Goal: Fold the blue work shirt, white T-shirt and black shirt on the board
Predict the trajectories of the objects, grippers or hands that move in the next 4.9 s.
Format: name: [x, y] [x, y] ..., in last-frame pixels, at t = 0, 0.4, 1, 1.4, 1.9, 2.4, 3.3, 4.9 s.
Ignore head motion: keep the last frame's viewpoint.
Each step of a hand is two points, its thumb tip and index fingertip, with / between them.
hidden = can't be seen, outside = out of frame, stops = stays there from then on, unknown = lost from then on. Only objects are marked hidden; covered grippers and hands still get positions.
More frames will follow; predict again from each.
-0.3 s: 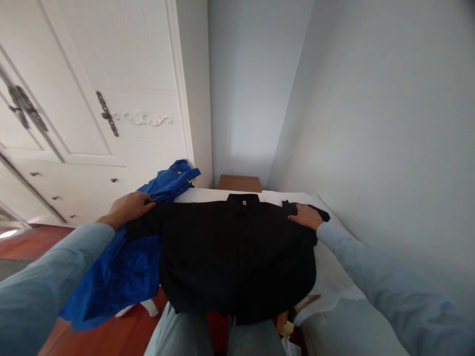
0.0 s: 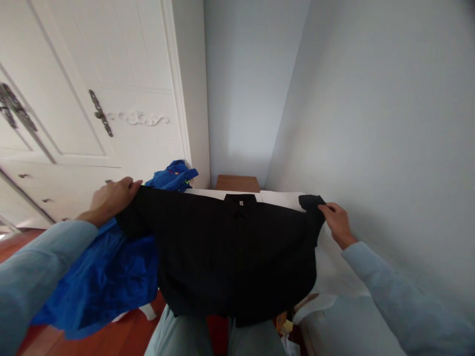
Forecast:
black button-up shirt: [236, 252] [234, 253] [236, 254] [234, 252] [229, 251] [230, 242] [230, 250] [233, 254]
left hand: [141, 182]/[131, 190] [144, 189]/[125, 196] [231, 224]/[225, 212] [226, 219]/[221, 208] [218, 220]/[213, 209] [218, 209]/[214, 201] [129, 228]/[115, 233] [129, 210]/[122, 218]
right hand: [319, 208]/[319, 210] [374, 256]/[377, 257] [330, 227]/[323, 221] [353, 219]/[344, 203] [242, 219]/[243, 209] [240, 205]/[243, 198] [241, 205]/[242, 198] [242, 211]/[241, 208]

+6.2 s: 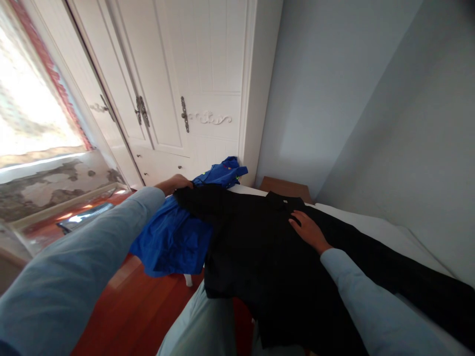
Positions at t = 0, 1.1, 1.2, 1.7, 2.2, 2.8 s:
black button-up shirt: [273, 259] [273, 251] [274, 250] [271, 249] [274, 253] [272, 252]
right hand: [290, 219]/[289, 215] [289, 217]/[288, 212] [290, 217]/[288, 212] [300, 224]/[294, 215] [444, 275]/[434, 265] [467, 263]/[445, 249]

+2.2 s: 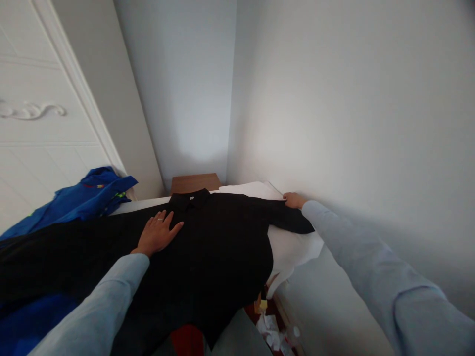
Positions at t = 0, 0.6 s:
right hand: [284, 202]/[281, 199] [288, 192]/[281, 188]

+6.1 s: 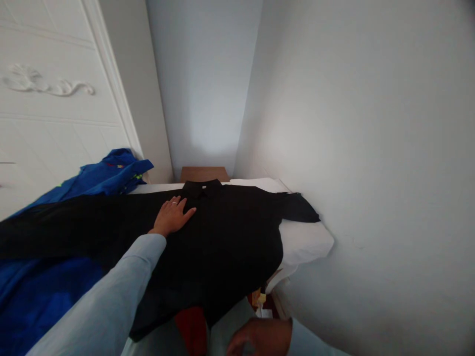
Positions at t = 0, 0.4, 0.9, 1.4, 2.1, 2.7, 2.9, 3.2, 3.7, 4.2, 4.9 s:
right hand: outside [298, 228]/[295, 220] [299, 217]/[291, 212] [306, 215]/[293, 210] [313, 214]/[304, 206] [304, 214]/[299, 213] [302, 215]/[299, 216] [304, 213]/[301, 215] [310, 210]/[308, 210] [298, 203]/[299, 205] [269, 185]/[269, 182]

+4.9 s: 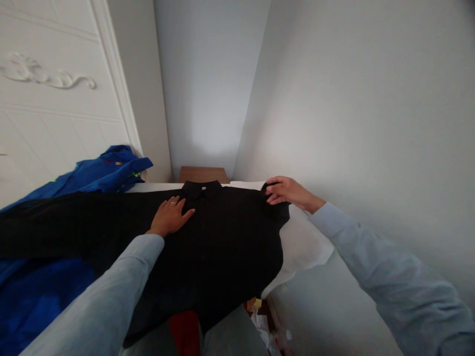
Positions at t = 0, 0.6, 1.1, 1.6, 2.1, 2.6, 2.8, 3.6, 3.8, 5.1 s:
right hand: [270, 188]/[270, 185] [256, 238]/[249, 218] [265, 221]/[262, 219] [275, 247]/[271, 245] [275, 243]/[278, 247] [290, 261]/[303, 274] [299, 277]/[296, 274] [232, 215]/[227, 204] [227, 213]/[222, 205] [238, 204]/[237, 195]

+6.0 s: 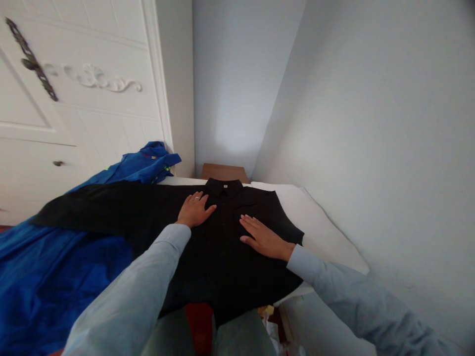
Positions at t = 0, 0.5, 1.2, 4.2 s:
black button-up shirt: [220, 241] [220, 241] [220, 241] [224, 258]
left hand: [215, 206]/[207, 195] [215, 206]/[207, 195] [215, 206]/[207, 196] [71, 193]/[63, 198]
right hand: [240, 239]/[237, 221] [254, 215]/[252, 200] [267, 200]/[267, 192] [240, 247]/[233, 228]

